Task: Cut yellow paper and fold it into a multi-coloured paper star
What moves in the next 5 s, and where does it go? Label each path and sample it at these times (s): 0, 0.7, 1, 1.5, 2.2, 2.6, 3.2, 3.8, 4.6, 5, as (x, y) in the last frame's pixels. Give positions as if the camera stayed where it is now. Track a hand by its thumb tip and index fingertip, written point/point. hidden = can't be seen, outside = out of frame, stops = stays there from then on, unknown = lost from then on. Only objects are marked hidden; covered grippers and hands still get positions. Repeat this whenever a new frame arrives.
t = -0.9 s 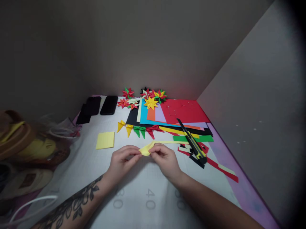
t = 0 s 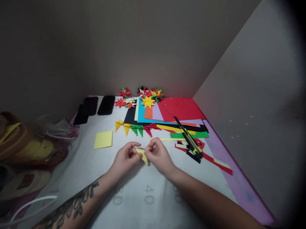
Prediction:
small folded yellow paper star point: (143, 155) (139, 146) (142, 149) (146, 155) (144, 149) (144, 153) (145, 158) (145, 159) (143, 158) (141, 154)
left hand: (142, 154)/(141, 147) (137, 147)/(135, 142) (140, 150)/(142, 147) (141, 153)/(144, 154) (138, 149)/(141, 147) (140, 153)/(144, 151) (143, 156)/(145, 156) (143, 158)/(144, 159) (142, 154)/(142, 158) (144, 157)/(142, 154)
right hand: (146, 152)/(150, 147) (149, 151)/(147, 145) (150, 149)/(145, 142) (147, 148)/(146, 151) (146, 146)/(145, 148) (147, 150)/(145, 152) (147, 154)/(146, 158) (147, 155)/(147, 159) (147, 155)/(146, 159) (147, 152)/(147, 154)

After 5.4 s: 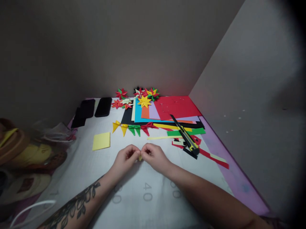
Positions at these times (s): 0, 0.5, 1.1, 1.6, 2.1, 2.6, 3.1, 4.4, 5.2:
small folded yellow paper star point: (140, 157) (136, 151) (139, 154) (137, 156) (142, 149) (129, 143) (130, 140) stops
left hand: (141, 152)/(140, 155) (133, 146)/(132, 150) (133, 149)/(134, 149) (136, 152)/(135, 158) (122, 146)/(124, 151) (106, 147)/(106, 146) (106, 148)/(107, 148) (106, 148)/(105, 148) (107, 147)/(104, 150)
right hand: (143, 153)/(144, 156) (146, 149)/(148, 152) (145, 153)/(145, 155) (141, 156)/(142, 157) (145, 145)/(147, 149) (131, 139)/(131, 137) (130, 156)/(125, 155) (111, 167)/(111, 159) (111, 167)/(111, 158)

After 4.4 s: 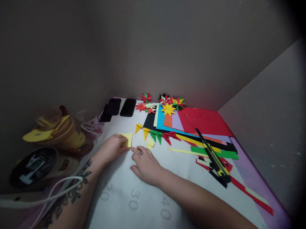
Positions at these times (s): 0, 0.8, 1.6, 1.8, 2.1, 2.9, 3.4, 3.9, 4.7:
yellow square paper sheet: (126, 139) (126, 139) (124, 134) (139, 141) (159, 157) (170, 159) (174, 159) (174, 162) (172, 163)
left hand: (129, 147)/(127, 147) (130, 146)/(126, 148) (119, 132)/(120, 133) (130, 136)/(128, 139) (155, 154)/(150, 147) (168, 161)/(164, 158) (168, 164)/(165, 164) (168, 163)/(162, 166) (166, 162)/(160, 163)
right hand: (131, 167)/(131, 159) (131, 167)/(131, 158) (136, 163)/(133, 157) (147, 154)/(152, 139) (164, 157)/(166, 150) (177, 160)/(178, 161) (177, 158)/(180, 162) (177, 159)/(182, 164) (176, 161)/(177, 155)

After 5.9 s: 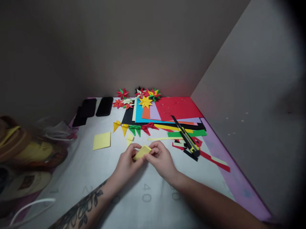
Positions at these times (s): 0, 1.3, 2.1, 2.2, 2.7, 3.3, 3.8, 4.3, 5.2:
left hand: (144, 156)/(141, 149) (145, 156)/(139, 149) (137, 156)/(136, 149) (137, 156)/(136, 149) (139, 155)/(138, 147) (136, 154)/(140, 152) (139, 166)/(144, 161) (139, 167)/(144, 163) (139, 167)/(146, 161)
right hand: (145, 156)/(150, 149) (145, 154)/(149, 159) (157, 144)/(155, 147) (156, 145)/(153, 148) (154, 151)/(151, 149) (147, 158)/(145, 160) (149, 155)/(149, 158) (150, 151)/(149, 154) (149, 150)/(149, 154)

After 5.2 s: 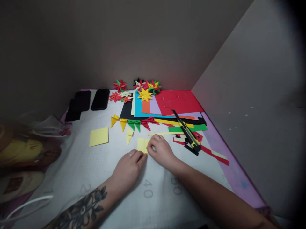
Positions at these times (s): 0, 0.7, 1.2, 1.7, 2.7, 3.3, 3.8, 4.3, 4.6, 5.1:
yellow square paper sheet: (143, 146) (144, 146) (142, 149) (143, 147) (144, 146) (143, 148) (142, 148) (139, 147) (137, 148) (149, 157)
left hand: (139, 163)/(146, 156) (138, 165)/(146, 156) (137, 155)/(140, 155) (140, 152)/(140, 157) (139, 151)/(139, 155) (135, 151)/(135, 153) (135, 150)/(136, 153) (132, 150)/(136, 151) (130, 151)/(135, 151) (134, 148)/(136, 146)
right hand: (150, 146)/(149, 149) (153, 150)/(147, 149) (153, 157)/(144, 155) (155, 158)/(147, 159) (155, 158)/(144, 157) (151, 161)/(139, 155) (158, 157)/(149, 158) (156, 154)/(143, 152) (154, 157)/(142, 155) (154, 152)/(153, 153)

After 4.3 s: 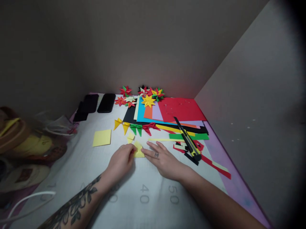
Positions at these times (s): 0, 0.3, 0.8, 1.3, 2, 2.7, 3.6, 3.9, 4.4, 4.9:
yellow square paper sheet: (139, 150) (137, 152) (147, 161) (146, 162) (149, 152) (150, 152) (147, 151) (147, 151) (148, 153) (149, 156)
left hand: (132, 153)/(136, 154) (130, 153)/(135, 154) (134, 151)/(136, 149) (139, 155)/(139, 156) (141, 158)/(141, 153) (141, 156)/(136, 159) (137, 155)/(137, 154) (137, 157)/(137, 158) (140, 158)/(140, 158) (142, 160)/(139, 165)
right hand: (155, 159)/(142, 156) (153, 162)/(141, 159) (153, 156)/(152, 158) (152, 155)/(148, 150) (153, 154)/(151, 152) (152, 153)/(159, 157) (153, 153)/(158, 155) (152, 155)/(155, 155) (151, 156)/(155, 157) (153, 156)/(158, 159)

